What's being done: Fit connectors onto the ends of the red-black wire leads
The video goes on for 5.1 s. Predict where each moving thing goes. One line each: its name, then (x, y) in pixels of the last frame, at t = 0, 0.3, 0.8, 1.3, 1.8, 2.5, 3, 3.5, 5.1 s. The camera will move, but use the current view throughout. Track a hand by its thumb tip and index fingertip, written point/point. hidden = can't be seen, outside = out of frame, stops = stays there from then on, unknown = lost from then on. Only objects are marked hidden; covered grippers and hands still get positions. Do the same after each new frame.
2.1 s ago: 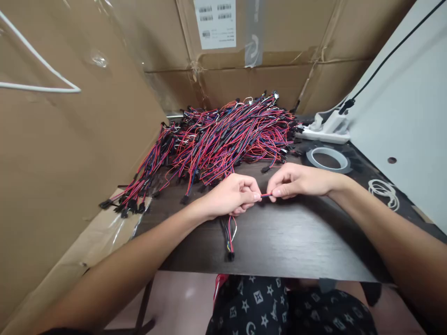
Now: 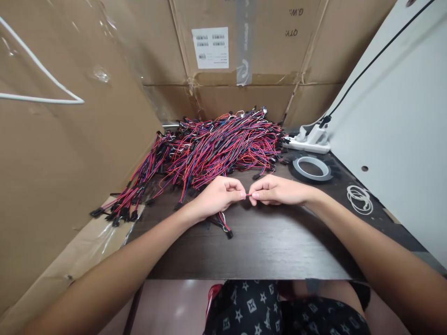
right hand: (251, 200)/(255, 208) (254, 198)/(259, 205) (252, 202)/(254, 211) (250, 194)/(252, 198) (282, 162)/(283, 162) (290, 163)/(288, 160) (290, 161)/(288, 159) (293, 158)/(290, 159) (298, 158)/(292, 154)

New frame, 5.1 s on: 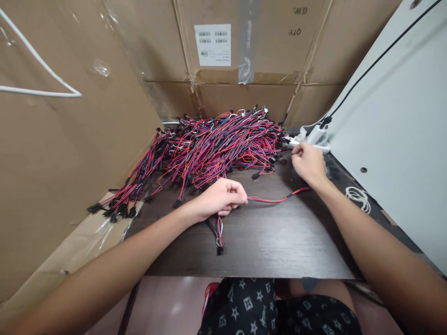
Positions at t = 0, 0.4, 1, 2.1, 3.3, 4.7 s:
red-black wire lead with connectors: (249, 199) (249, 199) (248, 198) (248, 190) (245, 194) (245, 188)
small piece of grey tape: hidden hidden (302, 151) (249, 179) (248, 175) (250, 172)
left hand: (250, 201)/(245, 203) (249, 201)/(245, 203) (249, 200)/(245, 203) (248, 195)/(243, 195) (241, 199)/(240, 200) (242, 189)/(240, 192)
right hand: (297, 158)/(291, 154) (302, 153)/(299, 145) (304, 152)/(307, 144) (251, 179)/(246, 176) (256, 177)/(245, 178) (257, 174)/(246, 174)

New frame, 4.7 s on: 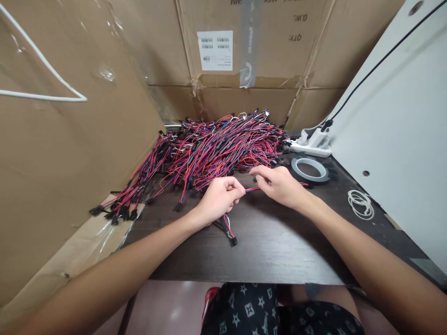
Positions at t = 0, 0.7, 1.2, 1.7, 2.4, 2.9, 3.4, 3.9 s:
small piece of grey tape: (252, 175) (257, 173) (246, 191) stops
right hand: (259, 177)/(248, 177) (259, 173)/(255, 174) (246, 192)/(246, 193) (251, 193)/(250, 194) stops

